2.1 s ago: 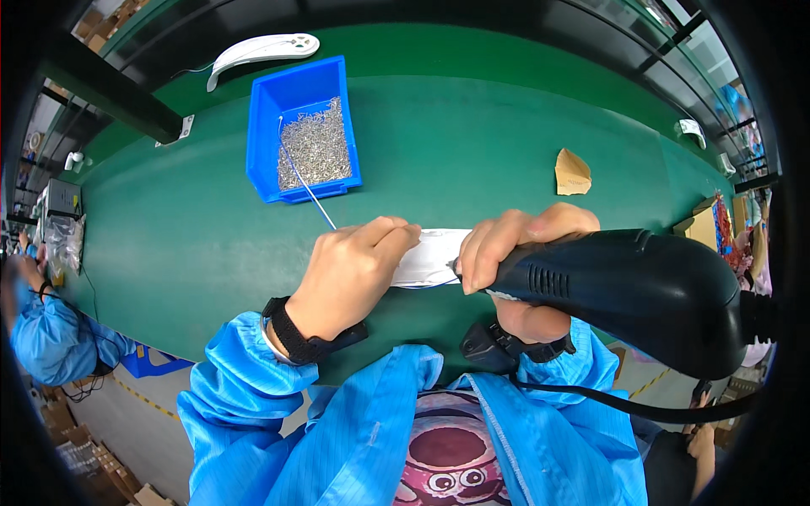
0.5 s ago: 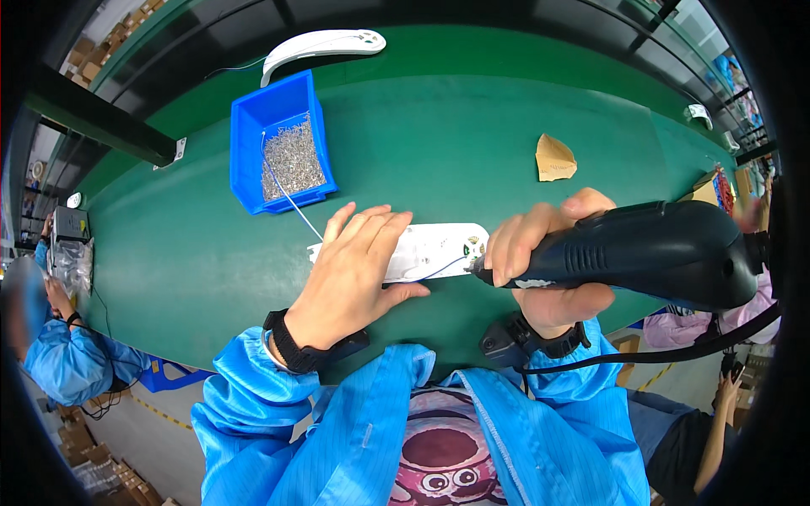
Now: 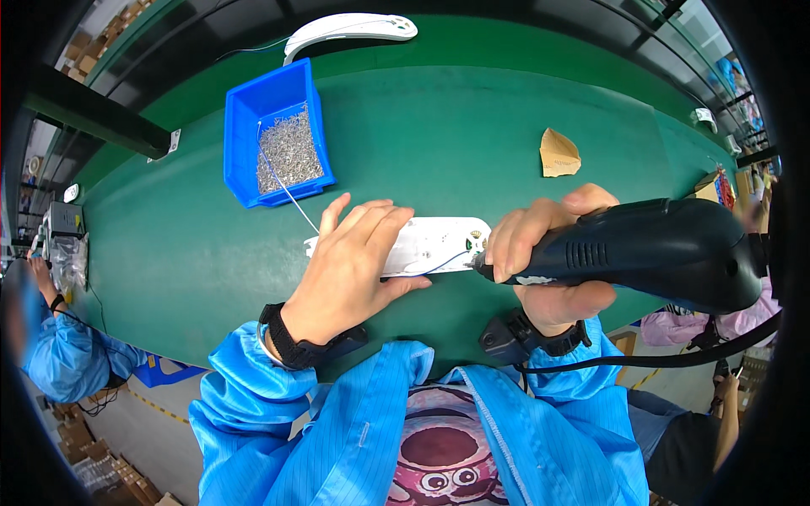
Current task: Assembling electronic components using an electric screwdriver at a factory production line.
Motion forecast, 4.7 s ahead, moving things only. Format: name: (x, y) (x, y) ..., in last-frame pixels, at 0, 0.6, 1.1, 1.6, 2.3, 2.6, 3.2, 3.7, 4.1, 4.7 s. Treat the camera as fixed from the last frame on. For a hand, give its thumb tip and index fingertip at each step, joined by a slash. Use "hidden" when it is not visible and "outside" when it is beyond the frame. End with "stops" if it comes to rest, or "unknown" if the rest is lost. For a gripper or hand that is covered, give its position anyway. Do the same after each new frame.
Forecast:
black electric screwdriver: (626, 250) (618, 254) (658, 226) (598, 222) (662, 206) (647, 192) (646, 206) (625, 185) (607, 184) (613, 189)
white curved housing with wire: (402, 245) (400, 242) outside (360, 15) stops
white curved housing with wire: (348, 27) (348, 27) (348, 27) (348, 27) (395, 222) (410, 231) (420, 195) (349, 267) stops
left hand: (413, 281)/(409, 215) (411, 275)/(407, 213) (206, 22)/outside (378, 47)/(377, 6) (344, 230)/(367, 190) (351, 228)/(358, 186) (339, 214)/(354, 151) (283, 226)/(269, 187) (271, 169)/(264, 163) (252, 163)/(244, 161)
right hand: (619, 319)/(566, 186) (589, 323)/(544, 200) (682, 274)/(647, 165) (571, 260)/(563, 176) (661, 245)/(626, 145) (630, 228)/(603, 141) (619, 236)/(601, 151) (631, 230)/(588, 130) (614, 237)/(563, 132) (614, 244)/(562, 133)

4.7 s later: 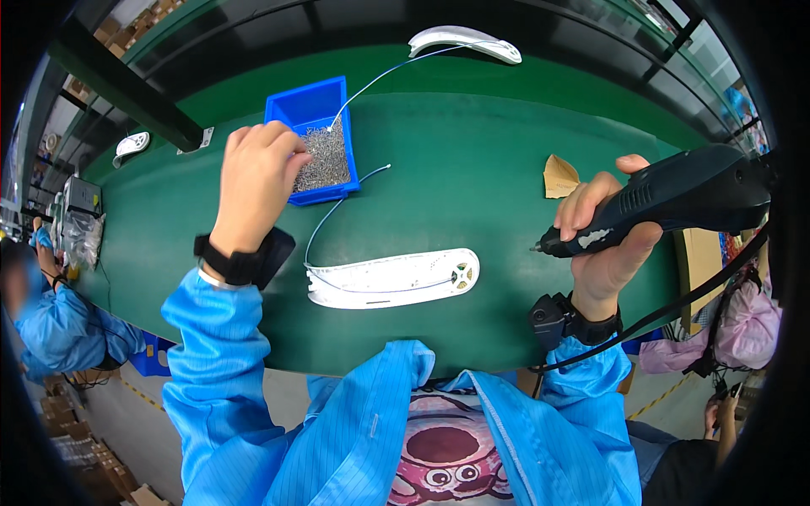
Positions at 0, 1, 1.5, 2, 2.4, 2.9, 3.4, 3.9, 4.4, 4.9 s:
black electric screwdriver: (658, 200) hidden hidden hidden hidden (450, 325) (562, 284) (557, 288) (565, 271) (563, 267)
white curved housing with wire: (394, 280) (234, 293) (239, 288) (233, 283) (233, 283) (233, 283) (233, 283) (209, 267) (181, 277) (182, 285)
left hand: (305, 159)/(297, 154) (198, 302)/(195, 306) (209, 287)/(206, 292) (445, 322)/(425, 313) (468, 330)/(454, 322) (475, 337)/(466, 323) (278, 309)/(253, 282) (250, 300)/(215, 258) (192, 288)/(187, 291) (205, 301)/(199, 295)

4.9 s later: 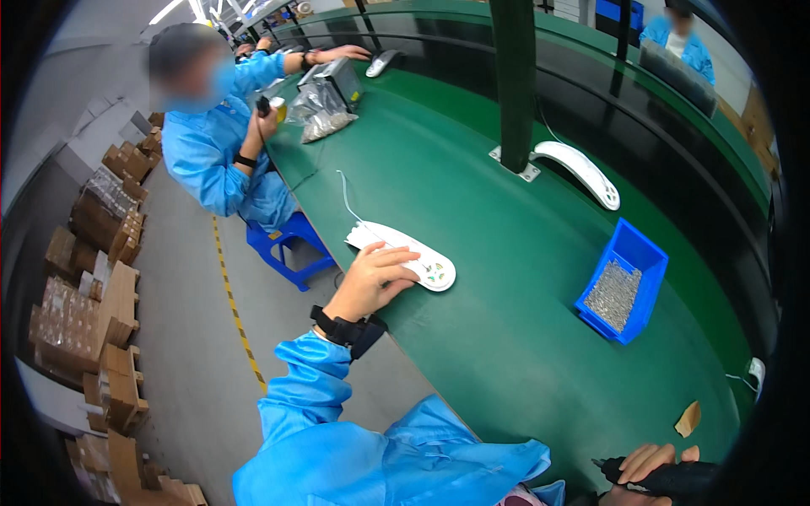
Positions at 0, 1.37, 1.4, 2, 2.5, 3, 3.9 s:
black electric screwdriver: (671, 478) (665, 487) (664, 487) (670, 488) (668, 480) (675, 496) hidden
white curved housing with wire: (402, 253) (398, 254) (398, 254) (398, 254) (398, 254) (422, 259) (592, 413)
white curved housing with wire: (580, 168) (580, 168) (580, 168) (580, 168) (580, 168) (580, 168) (706, 293)
left hand: (411, 284)/(413, 277) (396, 318)/(401, 287) (400, 326)/(406, 293) (422, 322)/(421, 287) (420, 322)/(417, 288) (409, 270)/(424, 240) (700, 302)/(715, 270)

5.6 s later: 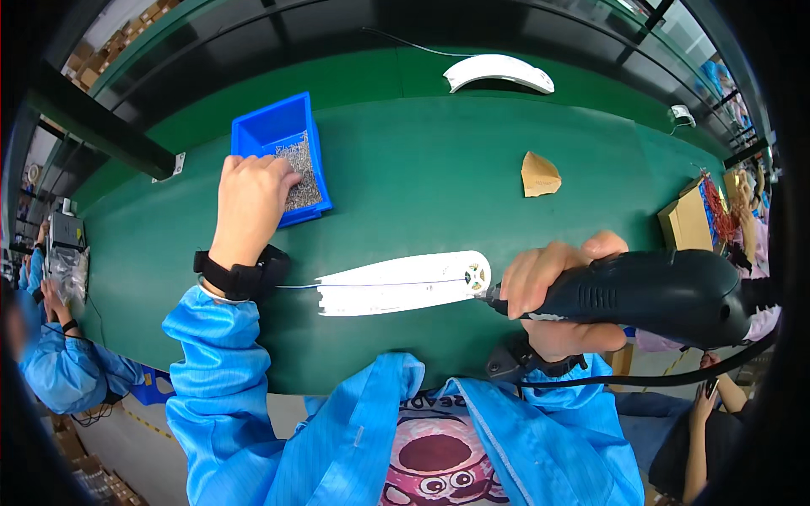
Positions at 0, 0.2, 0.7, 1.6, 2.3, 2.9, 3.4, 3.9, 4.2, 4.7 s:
black electric screwdriver: (626, 291) (635, 267) (614, 241) (558, 237) (756, 136) (712, 114) hidden hidden hidden hidden
white curved housing with wire: (404, 283) (404, 283) (417, 282) (419, 283) (96, 115) (286, 38) stops
left hand: (291, 176)/(284, 178) (293, 174)/(292, 171) (405, 260)/(400, 253) (407, 254)/(403, 248) (86, 163)/(87, 142) (260, 54)/(258, 52) (471, 320)/(468, 310) (479, 324)/(472, 315) (476, 318)/(468, 309) (486, 317)/(476, 308)
right hand: (625, 360)/(589, 238) (626, 347)/(586, 229) (627, 341)/(582, 221) (610, 334)/(566, 229) (679, 292)/(638, 190) (633, 265)/(606, 189) (654, 337)/(603, 246) (625, 356)/(571, 259) (620, 349)/(574, 249) (644, 334)/(597, 224)

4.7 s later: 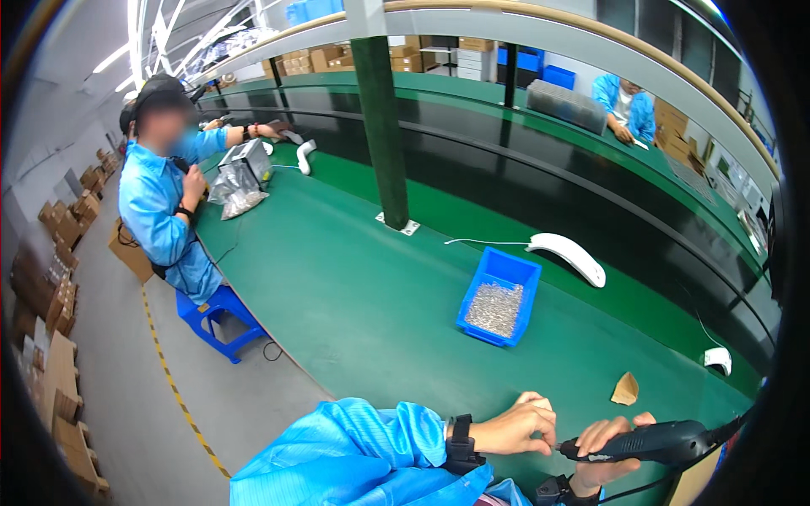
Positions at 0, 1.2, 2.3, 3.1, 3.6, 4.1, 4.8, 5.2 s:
black electric screwdriver: (639, 444) (656, 405) (651, 407) (637, 364) (637, 364) (637, 364) (667, 384) (658, 384)
white curved housing with wire: (305, 154) (305, 154) (305, 154) (352, 169) (397, 168) (283, 158) (483, 399) (477, 407)
left hand: (547, 453)/(545, 446) (529, 388)/(501, 193) (367, 258)/(361, 252) (356, 194)/(343, 176) (372, 176)/(382, 165) (290, 169)/(282, 164) (482, 428)/(508, 414) (490, 306)/(500, 294)
right hand: (638, 467)/(641, 412) (633, 432)/(633, 388) (630, 409)/(645, 376) (633, 375)/(631, 370) (634, 388)/(632, 384) (648, 378)/(654, 336) (629, 405)/(647, 365) (640, 399)/(640, 363)

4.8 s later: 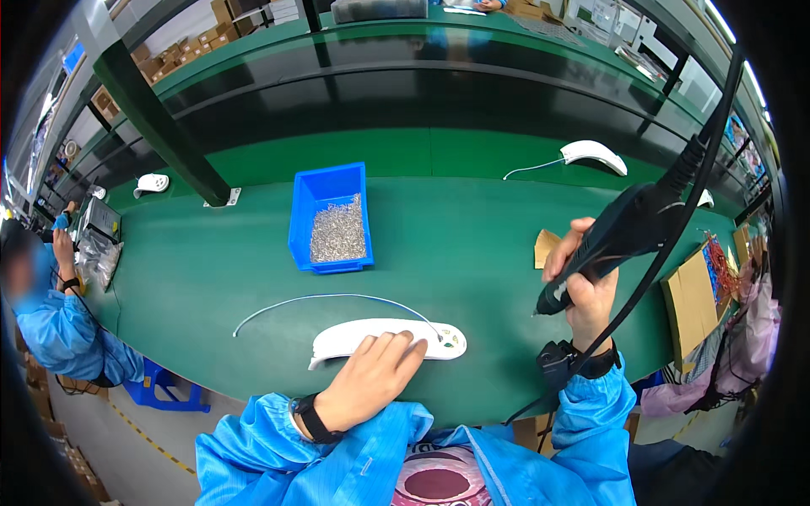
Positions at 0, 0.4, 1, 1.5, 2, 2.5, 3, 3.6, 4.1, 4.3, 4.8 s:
black electric screwdriver: (614, 237) (598, 242) (530, 264) (505, 255) (495, 250) (488, 254) (528, 263) (522, 257) (505, 286) (498, 289) (502, 283)
white curved housing with wire: (387, 338) (389, 347) (389, 347) (389, 347) (390, 343) (385, 340) (362, 323) stops
left hand: (403, 371)/(423, 343) (338, 232)/(342, 213) (337, 234)/(335, 234) (352, 317)/(353, 310) (365, 340)/(356, 330) (365, 336)/(359, 330) (416, 332)/(419, 324) (323, 231)/(328, 230) (415, 349)/(410, 339) (416, 346)/(410, 336) (372, 281)/(370, 240)
right hand: (569, 280)/(571, 218) (580, 270)/(558, 219) (547, 308)/(504, 231) (526, 299)/(486, 232) (509, 293)/(471, 236) (506, 294)/(472, 235) (585, 301)/(524, 220) (556, 301)/(503, 223) (554, 328)/(503, 246) (544, 336)/(495, 254) (532, 337)/(494, 251)

